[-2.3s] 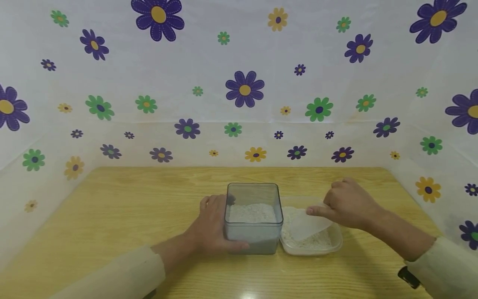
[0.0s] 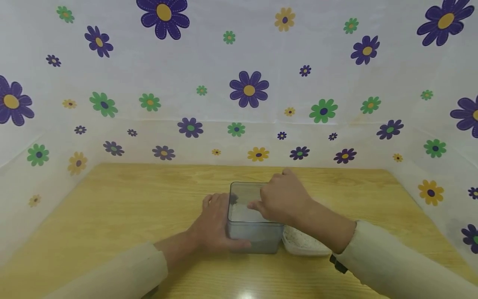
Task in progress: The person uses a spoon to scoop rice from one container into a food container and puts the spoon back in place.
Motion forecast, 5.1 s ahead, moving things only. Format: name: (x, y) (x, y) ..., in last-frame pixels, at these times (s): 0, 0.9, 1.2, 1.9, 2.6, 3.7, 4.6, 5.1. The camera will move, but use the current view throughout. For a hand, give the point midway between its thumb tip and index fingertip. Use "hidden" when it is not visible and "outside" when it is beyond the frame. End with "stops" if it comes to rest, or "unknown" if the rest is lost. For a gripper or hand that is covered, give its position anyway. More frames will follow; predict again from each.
translucent plastic rice scoop: (252, 214) (255, 208) (255, 205) (271, 193) (318, 183) (336, 202) (258, 205) (249, 213)
right hand: (254, 204) (258, 199) (262, 197) (280, 185) (326, 182) (339, 190) (258, 192) (247, 204)

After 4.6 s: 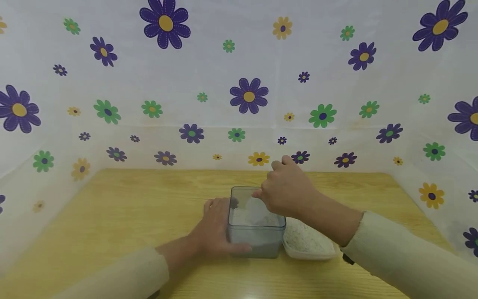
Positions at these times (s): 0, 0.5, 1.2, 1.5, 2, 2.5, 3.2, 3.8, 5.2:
translucent plastic rice scoop: (258, 209) (249, 217) (258, 206) (265, 197) (306, 185) (321, 219) (322, 207) (265, 194) (255, 210)
right hand: (258, 196) (247, 208) (267, 195) (276, 187) (314, 183) (325, 210) (324, 192) (268, 181) (255, 198)

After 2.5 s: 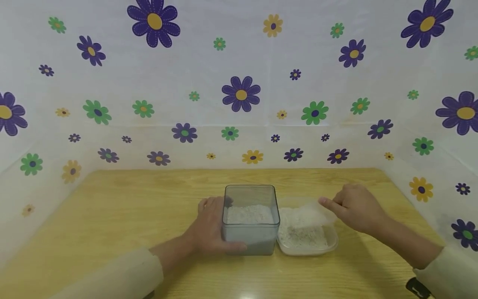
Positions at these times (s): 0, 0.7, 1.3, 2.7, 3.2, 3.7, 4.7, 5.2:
translucent plastic rice scoop: (314, 215) (314, 203) (258, 192) (248, 208) (256, 197) (292, 187) (343, 216) (341, 219)
right hand: (318, 206) (316, 189) (261, 180) (249, 197) (266, 187) (299, 181) (347, 206) (340, 206)

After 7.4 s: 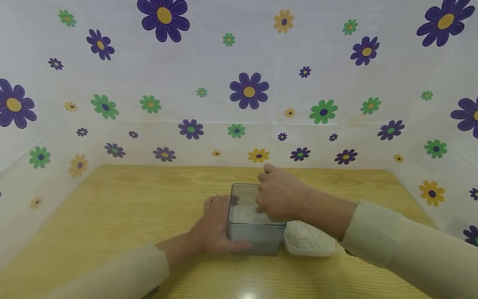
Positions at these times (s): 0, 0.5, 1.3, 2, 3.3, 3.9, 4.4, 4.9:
translucent plastic rice scoop: (261, 216) (259, 215) (255, 205) (268, 195) (336, 196) (337, 209) (312, 178) (264, 192)
right hand: (256, 205) (257, 205) (263, 194) (277, 187) (341, 191) (336, 198) (315, 168) (268, 179)

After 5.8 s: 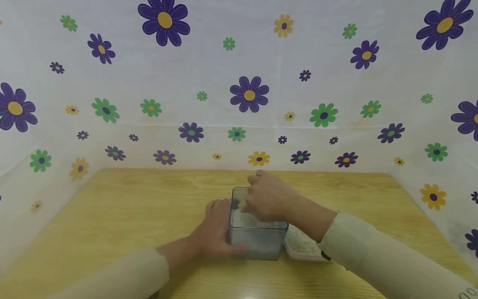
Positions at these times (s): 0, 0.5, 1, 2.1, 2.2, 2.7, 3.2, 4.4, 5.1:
translucent plastic rice scoop: (247, 218) (247, 217) (248, 217) (252, 212) (255, 211) (263, 204) (280, 192) (345, 202) (344, 214)
right hand: (244, 206) (244, 206) (244, 204) (252, 200) (255, 199) (272, 189) (289, 182) (349, 195) (344, 202)

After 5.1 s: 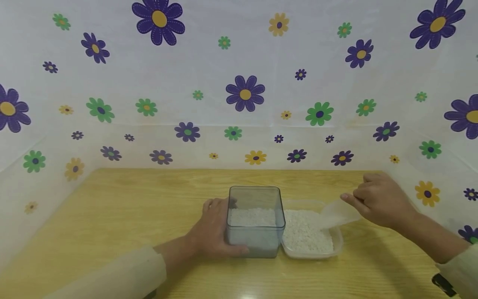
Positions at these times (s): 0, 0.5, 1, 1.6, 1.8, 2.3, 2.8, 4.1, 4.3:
translucent plastic rice scoop: (339, 213) (330, 206) (287, 188) (252, 213) (245, 217) (244, 217) (245, 216) (252, 211) (256, 207)
right hand: (339, 201) (331, 196) (297, 178) (252, 201) (246, 205) (242, 208) (244, 205) (253, 197) (260, 195)

